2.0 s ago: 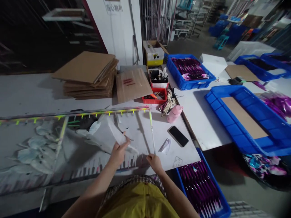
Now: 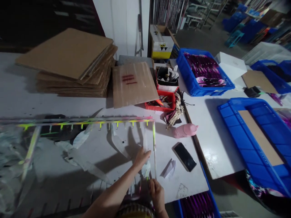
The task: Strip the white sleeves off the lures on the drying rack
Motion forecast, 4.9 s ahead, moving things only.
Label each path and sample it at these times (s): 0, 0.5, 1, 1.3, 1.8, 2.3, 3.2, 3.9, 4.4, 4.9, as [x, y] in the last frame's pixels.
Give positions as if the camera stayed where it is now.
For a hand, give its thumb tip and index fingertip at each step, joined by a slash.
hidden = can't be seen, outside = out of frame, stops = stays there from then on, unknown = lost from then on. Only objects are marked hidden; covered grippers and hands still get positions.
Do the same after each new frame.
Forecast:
white translucent lure piece: [118, 142] [118, 142] [118, 142] [115, 142] [104, 151] [117, 171] [131, 152] [134, 154] stops
white translucent lure piece: [89, 163] [89, 163] [89, 163] [89, 163] [89, 163] [89, 163] [89, 163] [74, 164] [30, 160] hidden
left hand: [151, 152]/[150, 151] [150, 152]/[150, 152] [152, 152]/[151, 152] [126, 146]/[124, 143] [115, 163]/[113, 155] [123, 175]/[122, 168] [135, 153]/[135, 153] [79, 169]/[87, 168] [49, 177]/[53, 162] unknown
right hand: [152, 180]/[149, 188] [151, 181]/[148, 188] [152, 182]/[149, 185] [153, 181]/[150, 183] [129, 191]/[129, 190] [130, 189]/[131, 190] [136, 181]/[133, 191] [122, 187]/[120, 194] [113, 195]/[112, 197] [113, 194]/[114, 195]

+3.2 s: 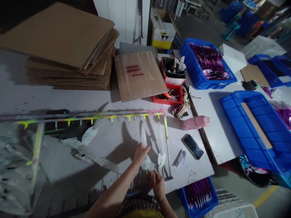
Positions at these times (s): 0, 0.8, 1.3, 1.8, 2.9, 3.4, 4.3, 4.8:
white translucent lure piece: [98, 159] [86, 162] [44, 164] hidden [130, 150] stops
white translucent lure piece: hidden hidden [79, 163] [79, 163] [79, 163] [68, 169] [81, 182] [86, 179]
left hand: [149, 146]/[148, 146] [95, 165]/[103, 163] [77, 174]/[75, 159] unknown
right hand: [152, 172]/[150, 180] [141, 178]/[139, 185] [131, 186]/[130, 187] [131, 185]/[131, 186] [134, 178]/[132, 184] [135, 179]/[132, 180] [108, 193]/[109, 193] [110, 190]/[111, 190]

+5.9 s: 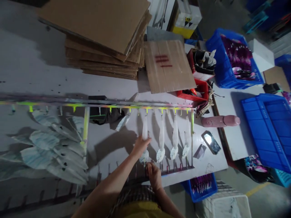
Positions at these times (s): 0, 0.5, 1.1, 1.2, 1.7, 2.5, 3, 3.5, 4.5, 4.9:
white translucent lure piece: [126, 117] [126, 117] [126, 136] [121, 144] [107, 154] [113, 158] [128, 143] stops
white translucent lure piece: hidden hidden hidden hidden hidden hidden hidden hidden outside [68, 170]
left hand: [152, 139]/[149, 138] [153, 139]/[149, 137] [125, 150]/[125, 143] [120, 163]/[120, 153] [120, 163]/[117, 160] [123, 168]/[122, 164] [131, 145]/[132, 146] [133, 146]/[133, 145] outside [75, 172]/[77, 162]
right hand: [150, 163]/[146, 170] [150, 163]/[146, 171] [132, 173]/[131, 177] [128, 175]/[129, 177] [127, 177]/[126, 176] [127, 176]/[127, 175] [130, 172]/[129, 176] [130, 172]/[128, 174] [108, 181]/[109, 182] [105, 183]/[106, 180]

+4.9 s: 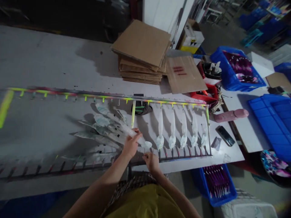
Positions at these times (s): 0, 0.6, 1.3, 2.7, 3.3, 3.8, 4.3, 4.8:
white translucent lure piece: [133, 134] [137, 141] [144, 129] [147, 127] stops
white translucent lure piece: hidden hidden hidden hidden hidden hidden [111, 120] [102, 140]
left hand: [141, 133]/[137, 130] [143, 140]/[138, 137] [149, 129]/[147, 129] [108, 136]/[114, 132] [123, 131]/[128, 132] [92, 123]/[95, 122] [108, 125]/[109, 123] [109, 138]/[107, 137]

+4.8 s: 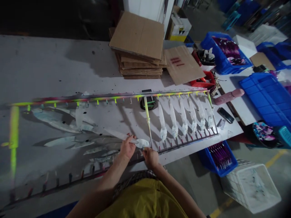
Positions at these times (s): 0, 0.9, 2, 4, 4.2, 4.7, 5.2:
white translucent lure piece: [127, 138] [131, 135] [142, 124] stops
white translucent lure piece: hidden hidden hidden [95, 145] [109, 145] [110, 146] [123, 131]
left hand: [133, 135]/[130, 135] [140, 136]/[137, 134] [117, 142]/[125, 134] [107, 145]/[106, 142] [116, 145]/[114, 143] [116, 148]/[115, 143] [127, 134]/[127, 134]
right hand: [144, 152]/[145, 153] [143, 151]/[144, 153] [147, 147]/[146, 151] [129, 158]/[129, 158] [130, 156]/[130, 157] [131, 156]/[131, 156] [129, 156]/[129, 159]

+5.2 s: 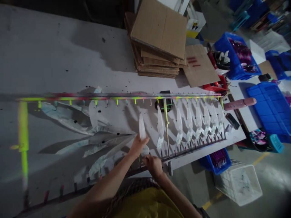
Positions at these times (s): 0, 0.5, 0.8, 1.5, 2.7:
white translucent lure piece: [143, 134] [144, 128] [145, 131] stops
left hand: [148, 138]/[147, 137] [148, 128]/[147, 131] [143, 140]/[142, 127] unknown
right hand: [146, 159]/[146, 162] [150, 154]/[149, 162] [151, 153]/[148, 160] [145, 164]/[141, 165] [131, 165]/[130, 166]

